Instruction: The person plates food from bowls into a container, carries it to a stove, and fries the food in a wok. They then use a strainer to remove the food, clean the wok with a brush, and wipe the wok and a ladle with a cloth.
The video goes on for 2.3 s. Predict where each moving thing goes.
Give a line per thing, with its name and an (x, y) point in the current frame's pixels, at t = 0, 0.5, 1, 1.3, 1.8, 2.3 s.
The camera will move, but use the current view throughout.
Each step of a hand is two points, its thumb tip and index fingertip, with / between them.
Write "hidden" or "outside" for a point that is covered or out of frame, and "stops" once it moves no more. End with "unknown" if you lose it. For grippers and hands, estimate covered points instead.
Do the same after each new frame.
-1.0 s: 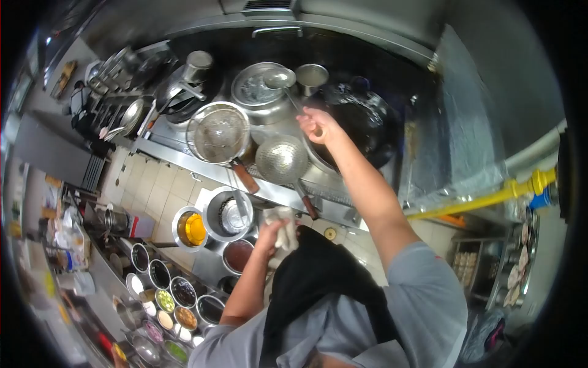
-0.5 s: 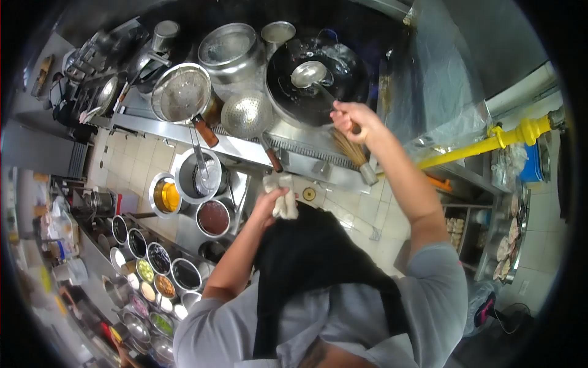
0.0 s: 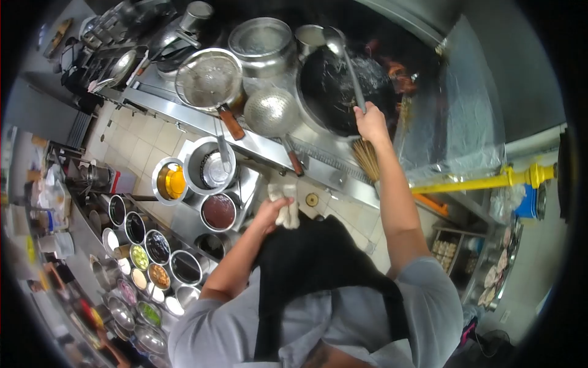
long-handled metal ladle: (348, 64) (256, 42) (303, 39) (361, 95) (322, 84) (274, 104)
white folded cloth: (286, 205) (242, 200) (265, 190) (292, 192) (272, 191) (265, 162)
left hand: (290, 197)/(292, 193) (245, 193)/(248, 187) (270, 182)/(273, 179) (300, 185)/(300, 183) (279, 184)/(281, 177) (269, 158)/(270, 151)
right hand: (357, 103)/(364, 105) (262, 48)/(261, 53) (319, 66)/(312, 72) (370, 118)/(366, 125) (324, 140)/(333, 128) (278, 150)/(285, 137)

